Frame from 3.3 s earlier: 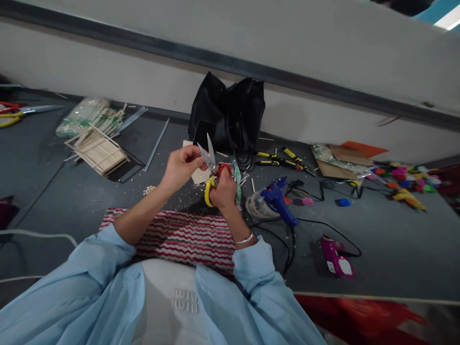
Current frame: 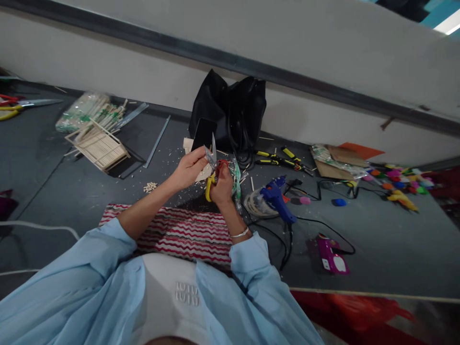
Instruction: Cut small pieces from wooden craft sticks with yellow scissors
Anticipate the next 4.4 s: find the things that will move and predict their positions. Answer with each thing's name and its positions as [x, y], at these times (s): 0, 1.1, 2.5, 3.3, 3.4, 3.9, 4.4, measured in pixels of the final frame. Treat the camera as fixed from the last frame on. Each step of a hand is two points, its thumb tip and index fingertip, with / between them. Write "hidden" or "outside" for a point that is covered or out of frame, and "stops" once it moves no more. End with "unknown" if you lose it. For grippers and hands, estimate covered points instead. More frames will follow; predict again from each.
scissors with yellow and red handles: [215, 168] [218, 172] [208, 174] [216, 173] [215, 172] [214, 171] [209, 171]
small wooden craft stick: [208, 156] [213, 161] [199, 160] [209, 152] [209, 153] [205, 156] [200, 157]
left hand: [212, 156]/[210, 163] [212, 160]/[211, 169] [203, 162]/[200, 166] [208, 157]/[206, 158] [209, 156]/[207, 157] [204, 157]/[205, 160] [199, 159]/[201, 162]
right hand: [208, 178]/[214, 163] [211, 178]/[214, 169] [204, 183]/[205, 174] [208, 179]/[211, 169] [207, 180]/[212, 169] [208, 179]/[211, 171] [205, 181]/[206, 171]

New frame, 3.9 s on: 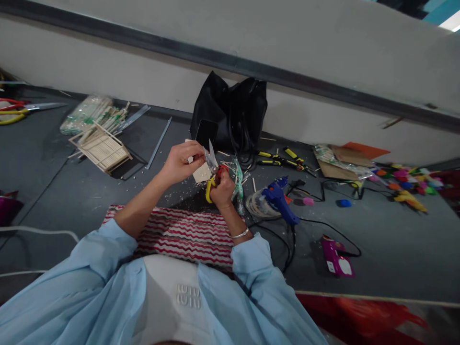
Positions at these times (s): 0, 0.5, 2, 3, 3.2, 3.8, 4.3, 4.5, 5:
left hand: [205, 158]/[206, 161] [200, 160]/[202, 163] [204, 161]/[203, 164] [215, 158]/[216, 159] [213, 158]/[214, 159] [205, 156]/[207, 155] [201, 159]/[204, 156] [202, 161]/[206, 162] [203, 163]/[206, 165]

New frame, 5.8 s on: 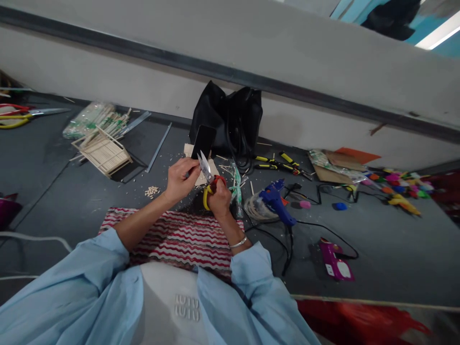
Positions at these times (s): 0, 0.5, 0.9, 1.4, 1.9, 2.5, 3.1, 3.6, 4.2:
small wooden craft stick: [200, 166] [197, 159] [198, 164] [199, 171] [199, 174] [199, 178] [198, 178] [198, 178] [199, 168]
left hand: [200, 166]/[202, 169] [193, 161]/[196, 163] [178, 165]/[179, 166] [199, 171]/[202, 173] [198, 173]/[201, 176] [197, 175]/[196, 181] [196, 176]/[196, 182] [195, 175]/[196, 181] [198, 170]/[201, 172]
right hand: [210, 187]/[211, 182] [212, 186]/[212, 177] [213, 185]/[214, 179] [203, 191]/[208, 179] [202, 192]/[207, 180] [203, 193]/[206, 182] [202, 194]/[204, 184] [202, 193]/[204, 185] [206, 185]/[205, 185]

